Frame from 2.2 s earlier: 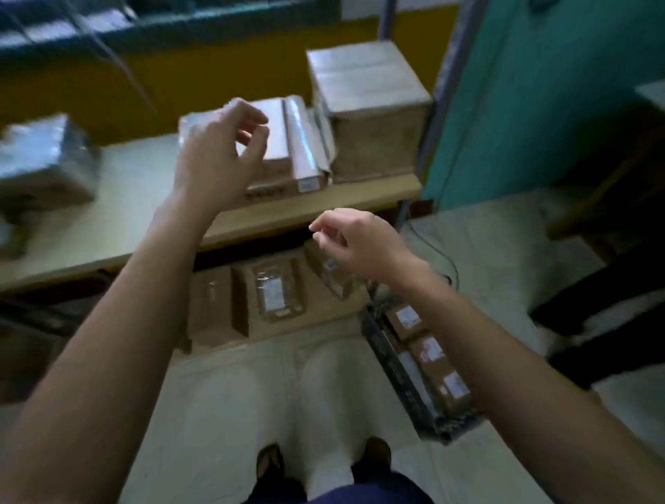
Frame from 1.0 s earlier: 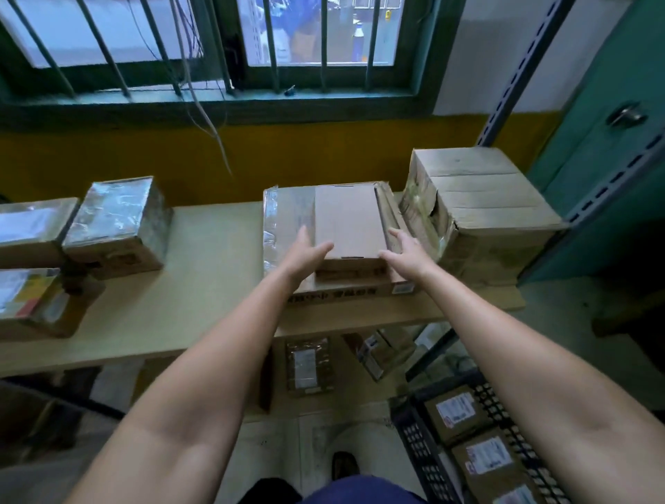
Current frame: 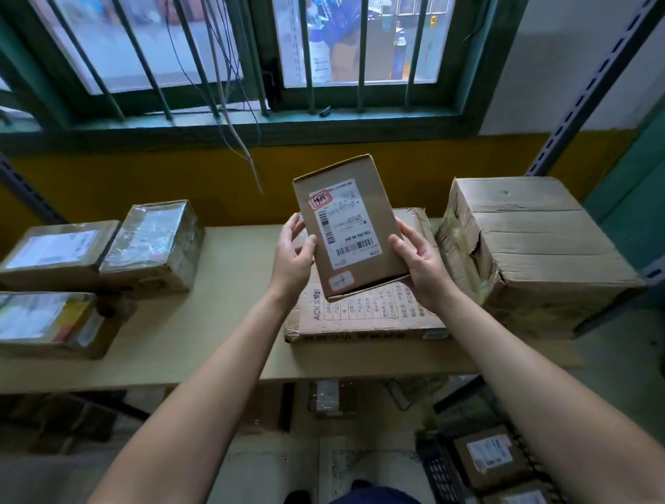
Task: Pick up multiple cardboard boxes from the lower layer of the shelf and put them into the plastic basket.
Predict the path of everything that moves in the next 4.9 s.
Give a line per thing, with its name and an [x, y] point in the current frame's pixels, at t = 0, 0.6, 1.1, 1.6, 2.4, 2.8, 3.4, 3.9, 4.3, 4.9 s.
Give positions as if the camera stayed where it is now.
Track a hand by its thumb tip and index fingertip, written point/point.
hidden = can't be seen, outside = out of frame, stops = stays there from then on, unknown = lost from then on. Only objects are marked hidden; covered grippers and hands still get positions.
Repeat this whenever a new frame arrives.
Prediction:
small brown cardboard box with shipping label: [349, 227] [326, 239] [345, 247] outside [508, 468] [496, 454] [493, 460] stops
flat square ACK scale box: [364, 301] [364, 301] [364, 301] [364, 301] [364, 301] [364, 301] [364, 301] [364, 301] [364, 301] [326, 279]
left hand: [312, 233]/[297, 213] [258, 217]/[252, 211] [234, 224]/[259, 228] [548, 468]/[568, 432] [502, 465]/[508, 451] [479, 456]/[494, 444] [504, 464]/[506, 457] outside [374, 299]/[375, 272] [267, 337]/[267, 322]
right hand: [391, 239]/[390, 219] [376, 240]/[390, 221] [407, 234]/[432, 212] outside [524, 492]/[523, 492] [498, 467]/[500, 462] [516, 501]/[517, 495] [649, 503]/[630, 482] [444, 325]/[435, 298] [383, 321]/[404, 302]

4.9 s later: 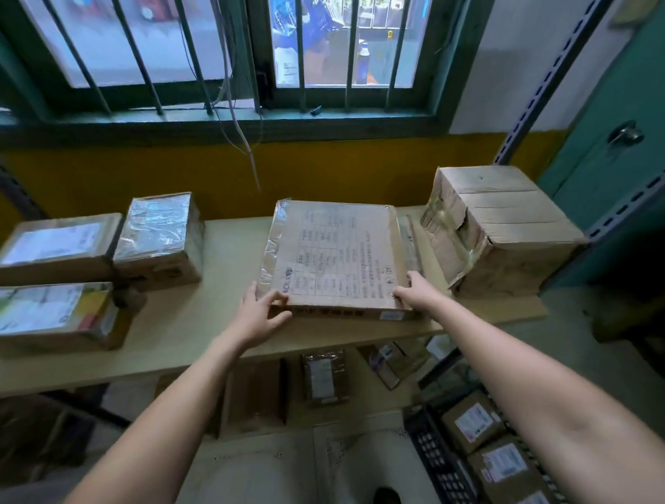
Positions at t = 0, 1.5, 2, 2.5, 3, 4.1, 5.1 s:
flat square ACK scale box: [338, 258] [355, 216] [444, 324] [606, 465] [507, 490] [591, 482] hidden
left hand: [289, 313]/[285, 300] [237, 150]/[214, 131] [360, 229]/[335, 212] [555, 405]/[527, 390] [493, 447]/[485, 436] [607, 403]/[599, 396] [439, 238]/[440, 227]
right hand: [393, 289]/[406, 274] [445, 128]/[452, 100] [552, 253]/[567, 233] outside outside [614, 470]/[595, 459] [468, 261]/[489, 224]

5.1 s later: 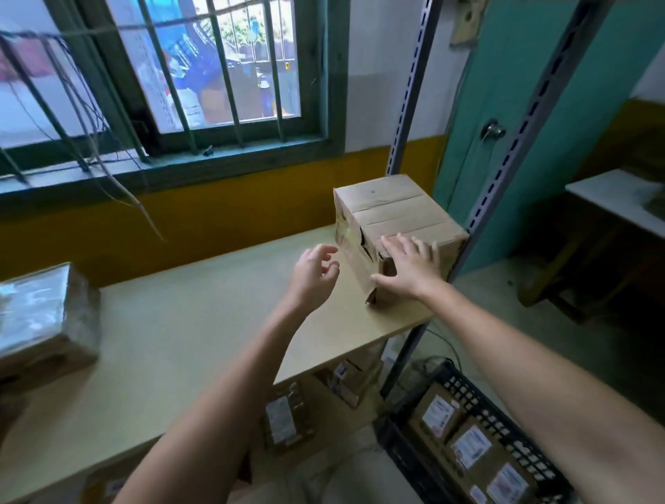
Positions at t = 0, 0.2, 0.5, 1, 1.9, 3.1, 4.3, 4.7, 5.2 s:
worn creased cardboard box with torn label: [397, 234] [398, 235] [415, 238] [389, 221] [298, 243] [508, 370] [536, 471] [533, 473] [544, 470]
left hand: [335, 258]/[336, 247] [342, 240]/[339, 220] [374, 241]/[353, 231] [319, 256]/[317, 241] [239, 257]/[241, 245] [462, 354]/[446, 289] [506, 453]/[499, 445] [504, 463]/[502, 451] [506, 456]/[505, 448]
right hand: [370, 273]/[382, 234] [370, 284]/[375, 244] [408, 254]/[412, 228] [392, 223]/[380, 215] [336, 258]/[336, 261] [528, 357]/[517, 368] outside [549, 502]/[554, 500] outside/[560, 488]

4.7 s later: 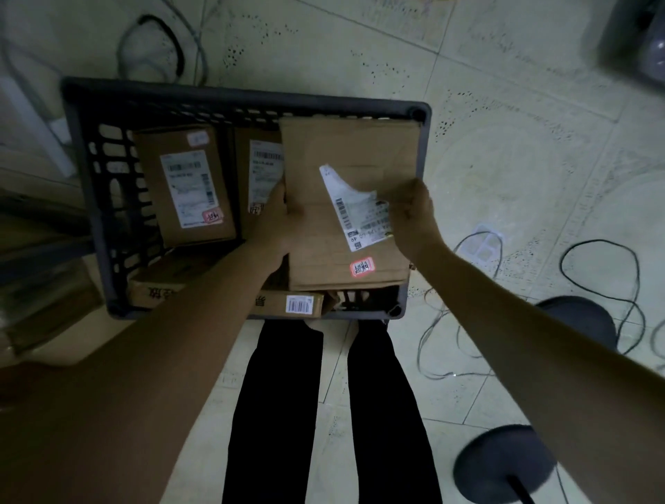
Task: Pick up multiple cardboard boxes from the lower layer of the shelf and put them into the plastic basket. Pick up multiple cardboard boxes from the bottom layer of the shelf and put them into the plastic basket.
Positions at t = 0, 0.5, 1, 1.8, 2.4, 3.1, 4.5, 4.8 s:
worn creased cardboard box with torn label: [348, 203] [346, 208] [342, 228] stops
left hand: [306, 208]/[298, 176] [288, 232]/[284, 204] outside/[191, 494] outside outside outside outside outside
right hand: [393, 205]/[400, 182] [403, 247]/[397, 194] outside outside outside outside outside outside

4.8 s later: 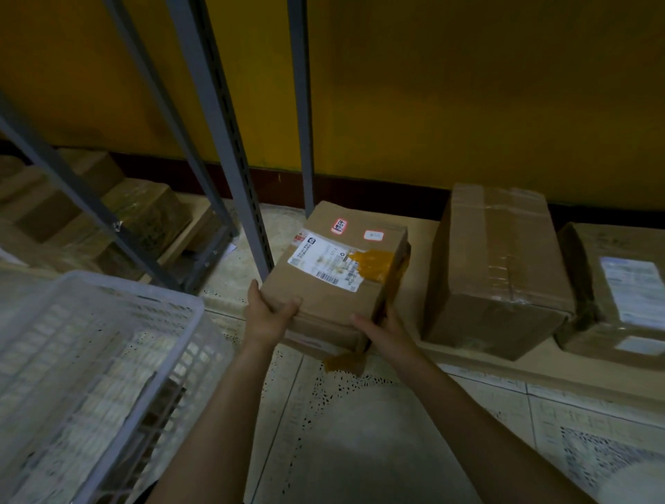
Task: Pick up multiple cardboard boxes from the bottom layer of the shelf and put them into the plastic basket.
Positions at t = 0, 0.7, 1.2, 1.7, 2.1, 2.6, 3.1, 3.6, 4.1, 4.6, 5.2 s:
cardboard box with orange tape: [336, 279] [343, 220] outside hidden hidden outside outside outside outside stops
taped cardboard box with green characters: [497, 270] [497, 270] [497, 270] [497, 270] [497, 270] [497, 270] [497, 270] [497, 270] [497, 270] [497, 270] [537, 269]
left hand: [301, 297]/[254, 278] [284, 241]/[273, 250] outside unknown
right hand: [346, 311]/[369, 289] [423, 286]/[427, 219] outside unknown

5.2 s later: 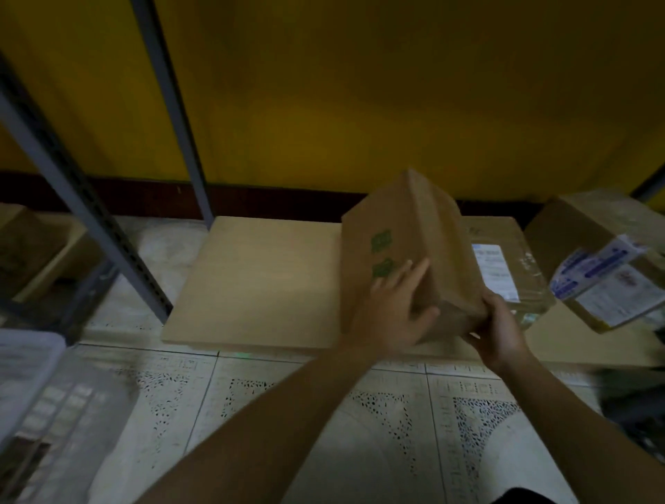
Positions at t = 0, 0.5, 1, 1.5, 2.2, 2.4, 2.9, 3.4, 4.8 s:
taped cardboard box with green characters: [410, 260] [367, 265] [338, 286] [353, 276] [383, 265] [468, 240] outside outside outside
left hand: [441, 305]/[425, 249] [360, 252]/[323, 224] [288, 225]/[312, 232] [325, 230]/[291, 196] [373, 241]/[372, 226] [505, 243]/[477, 199] outside outside [638, 280]/[638, 247]
right hand: [477, 290]/[462, 283] [412, 251]/[416, 231] [390, 219]/[372, 226] [430, 195]/[405, 225] [440, 271]/[434, 266] [583, 275]/[572, 264] outside unknown

